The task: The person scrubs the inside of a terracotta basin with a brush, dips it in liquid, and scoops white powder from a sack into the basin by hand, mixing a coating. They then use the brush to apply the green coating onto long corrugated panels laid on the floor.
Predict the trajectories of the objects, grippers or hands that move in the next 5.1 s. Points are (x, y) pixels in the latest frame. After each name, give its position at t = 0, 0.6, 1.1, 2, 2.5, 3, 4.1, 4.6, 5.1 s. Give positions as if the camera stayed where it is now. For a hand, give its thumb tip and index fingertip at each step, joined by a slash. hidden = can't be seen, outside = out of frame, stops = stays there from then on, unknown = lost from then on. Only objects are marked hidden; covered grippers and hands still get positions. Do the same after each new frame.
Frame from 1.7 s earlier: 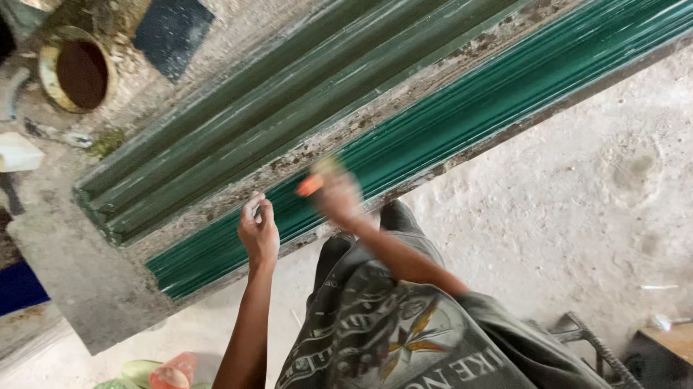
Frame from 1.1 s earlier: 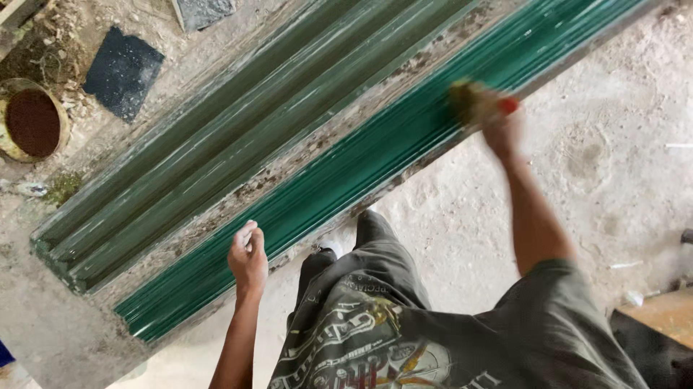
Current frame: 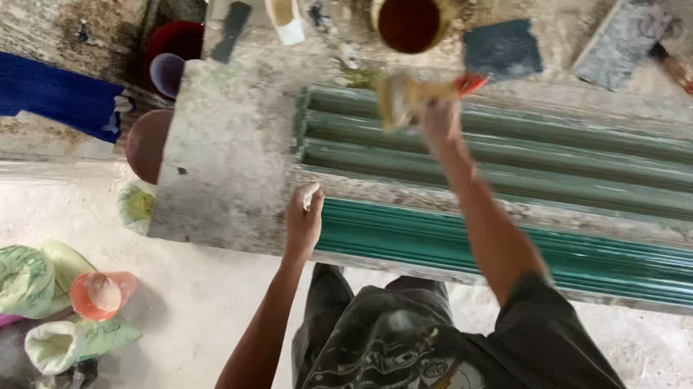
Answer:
wide paintbrush with red-tipped handle: (424, 95) (437, 10) outside (456, 167) (690, 253) outside outside outside outside
left hand: (320, 194)/(317, 185) (308, 196)/(306, 190) (329, 171)/(325, 165) (307, 162)/(306, 156) (424, 163)/(420, 159) (538, 177)/(528, 170) outside outside outside
right hand: (422, 97)/(418, 95) outside (465, 4)/(472, 2) (467, 175)/(477, 172) (686, 261)/outside outside outside outside outside

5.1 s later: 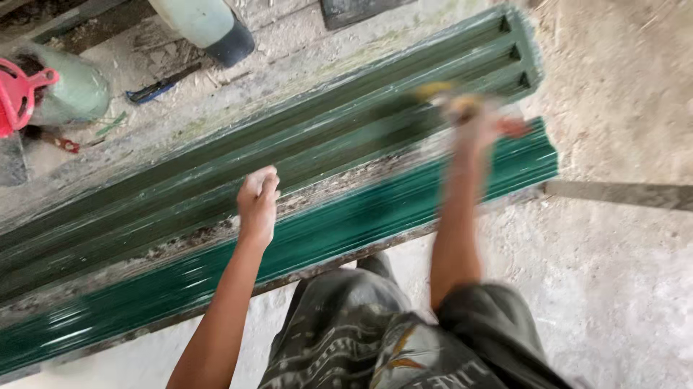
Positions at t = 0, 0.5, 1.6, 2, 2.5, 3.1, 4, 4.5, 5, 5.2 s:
wide paintbrush with red-tipped handle: (468, 108) (387, 135) outside outside (111, 173) outside (113, 187) (211, 153) (379, 97) (490, 58)
left hand: (272, 175)/(273, 168) (232, 223)/(235, 215) (38, 349)/(57, 332) outside/(1, 353) (18, 337)/(37, 322) outside/(23, 351) (86, 302)/(96, 289) (161, 269)/(167, 261) (272, 190)/(275, 184) (288, 184)/(288, 179)
right hand: (494, 77)/(493, 75) (404, 123)/(425, 115) outside outside (110, 187)/(120, 175) outside (119, 189)/(117, 191) (215, 150)/(217, 147) (401, 112)/(379, 104) (493, 63)/(492, 51)

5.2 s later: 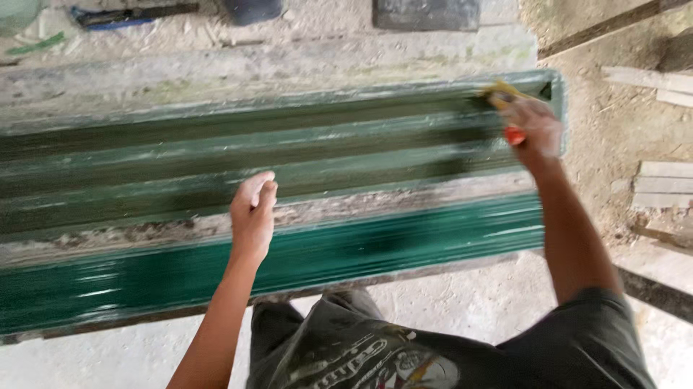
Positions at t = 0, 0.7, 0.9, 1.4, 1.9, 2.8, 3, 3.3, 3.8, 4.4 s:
wide paintbrush with red-tipped handle: (506, 110) (362, 100) (221, 112) (187, 126) (493, 117) (221, 143) (80, 160) (152, 180) (416, 153) (493, 130)
left hand: (272, 186)/(271, 178) (200, 195)/(208, 186) (136, 210)/(147, 200) (128, 213)/(140, 204) (266, 175)/(272, 169) (142, 210)/(153, 201) (94, 239)/(106, 229) (110, 243)/(121, 235) (219, 205)/(223, 195) (240, 209)/(241, 200)
right hand: (506, 115)/(510, 104) (345, 103)/(359, 84) (210, 121)/(199, 95) (190, 132)/(186, 120) (495, 124)/(492, 112) (213, 156)/(221, 144) (81, 174)/(89, 159) (180, 192)/(146, 177) (422, 164)/(411, 152) (482, 112)/(503, 121)

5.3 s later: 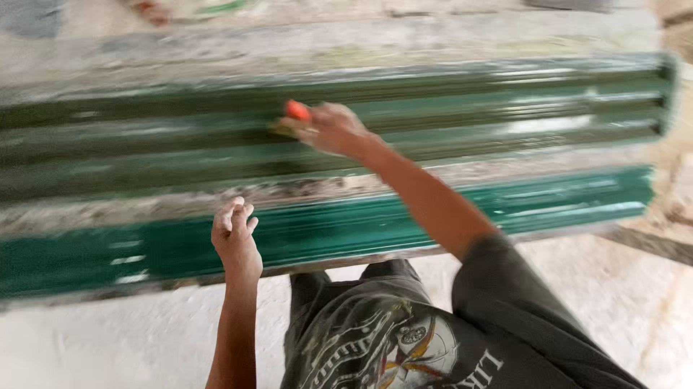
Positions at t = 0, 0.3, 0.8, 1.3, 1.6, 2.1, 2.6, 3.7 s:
wide paintbrush with red-tipped handle: (291, 120) (502, 130) (662, 127) (402, 171) (234, 184) (240, 141) (475, 149) (561, 130)
left hand: (241, 207)/(241, 200) (333, 178)/(331, 170) (390, 174)/(384, 166) (300, 187)/(296, 178) (203, 248)/(198, 239) (213, 248)/(214, 237) (319, 186)/(317, 180) (360, 199)/(356, 193)
right hand: (296, 132)/(304, 121) (509, 136)/(500, 121) (665, 112)/(657, 117) (402, 165)/(418, 165) (220, 179)/(237, 177) (246, 121)/(235, 128) (486, 159)/(481, 141) (554, 139)/(544, 136)

